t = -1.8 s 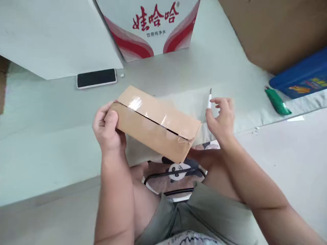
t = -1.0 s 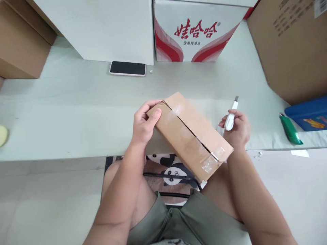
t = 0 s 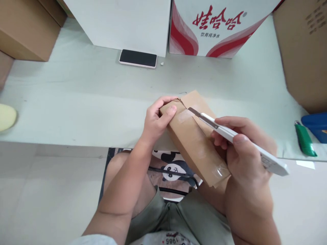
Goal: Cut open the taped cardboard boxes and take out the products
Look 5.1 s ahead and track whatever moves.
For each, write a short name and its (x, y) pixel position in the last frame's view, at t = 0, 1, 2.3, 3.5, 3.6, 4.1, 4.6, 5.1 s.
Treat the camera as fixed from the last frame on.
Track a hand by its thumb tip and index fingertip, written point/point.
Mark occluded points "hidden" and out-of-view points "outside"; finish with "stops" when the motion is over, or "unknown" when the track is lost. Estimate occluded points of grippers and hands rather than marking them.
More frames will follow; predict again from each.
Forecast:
small plain cardboard box: (197, 138) (197, 139) (201, 116) (204, 119) (196, 119) (195, 139) (198, 137) (203, 118)
white utility knife: (238, 141) (262, 154) hidden hidden (222, 112) stops
yellow snack box: hidden hidden (223, 114) (202, 132) (195, 130) (192, 149) (191, 126) (187, 43)
left hand: (178, 106)/(179, 101) (175, 106)/(175, 100) (173, 123)/(173, 111) (159, 124)/(154, 112) (159, 125)/(149, 109) (204, 162)/(208, 142) (199, 143)/(196, 131) unknown
right hand: (232, 133)/(212, 125) (260, 141)/(251, 142) (234, 125)/(235, 119) (212, 154)/(247, 112) (206, 154)/(243, 112) (203, 171)/(232, 123) (206, 170)/(234, 120) (204, 149)/(241, 111)

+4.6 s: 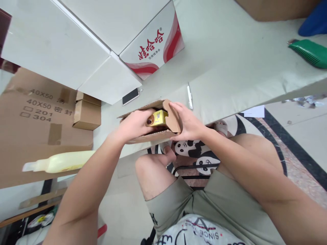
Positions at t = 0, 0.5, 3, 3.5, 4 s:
small plain cardboard box: (153, 125) (157, 111) (160, 87) stops
yellow snack box: (157, 119) (116, 90) outside (150, 26) (156, 40)
left hand: (158, 127)/(156, 121) (120, 116)/(98, 94) (134, 115)/(142, 122) (144, 108)/(147, 117) (139, 105)/(142, 113)
right hand: (169, 142)/(167, 103) (168, 130)/(175, 92) outside unknown

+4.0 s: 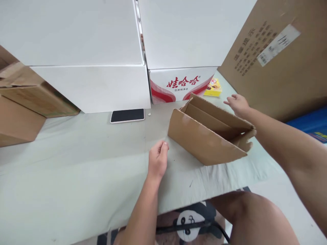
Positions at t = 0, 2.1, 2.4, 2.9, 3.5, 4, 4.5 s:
small plain cardboard box: (209, 133) hidden (235, 87) (225, 81) stops
cardboard box with green print: (42, 94) (42, 94) (42, 94) (42, 94) (42, 94) (41, 109) (118, 127)
left hand: (166, 142)/(165, 154) (169, 146)/(165, 156) (170, 145)/(166, 154) (172, 142)/(168, 153) (117, 161)/(116, 180) (78, 170)/(76, 193) outside

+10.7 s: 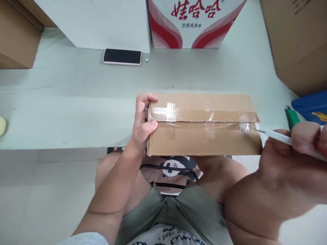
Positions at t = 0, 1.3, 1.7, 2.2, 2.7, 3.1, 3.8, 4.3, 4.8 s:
white utility knife: hidden (312, 121) (295, 126) (278, 122) hidden hidden hidden hidden hidden
cardboard box with green print: (203, 125) (204, 124) (202, 122) (194, 107) (187, 109) (213, 114) (201, 121) (215, 138) (208, 124)
pale blue product box: hidden hidden hidden hidden (185, 105) (210, 113) (198, 122) (211, 136) (209, 126)
left hand: (159, 126)/(155, 101) (159, 126)/(154, 103) (155, 121)/(137, 94) (137, 99)/(140, 85) (135, 115)/(138, 105) (121, 117)/(168, 100) (140, 97)/(138, 105) (185, 141)/(179, 134) (110, 89)/(112, 117)

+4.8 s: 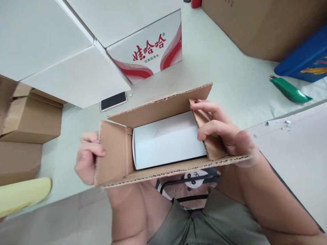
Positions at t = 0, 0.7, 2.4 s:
cardboard box with green print: (166, 140) (163, 137) (173, 131)
pale blue product box: (168, 140) (157, 141) (164, 132)
left hand: (88, 145)/(103, 158) (154, 129)/(144, 133) (171, 121)/(163, 131)
right hand: (243, 137)/(194, 143) (216, 151)/(180, 146) (190, 140)/(170, 138)

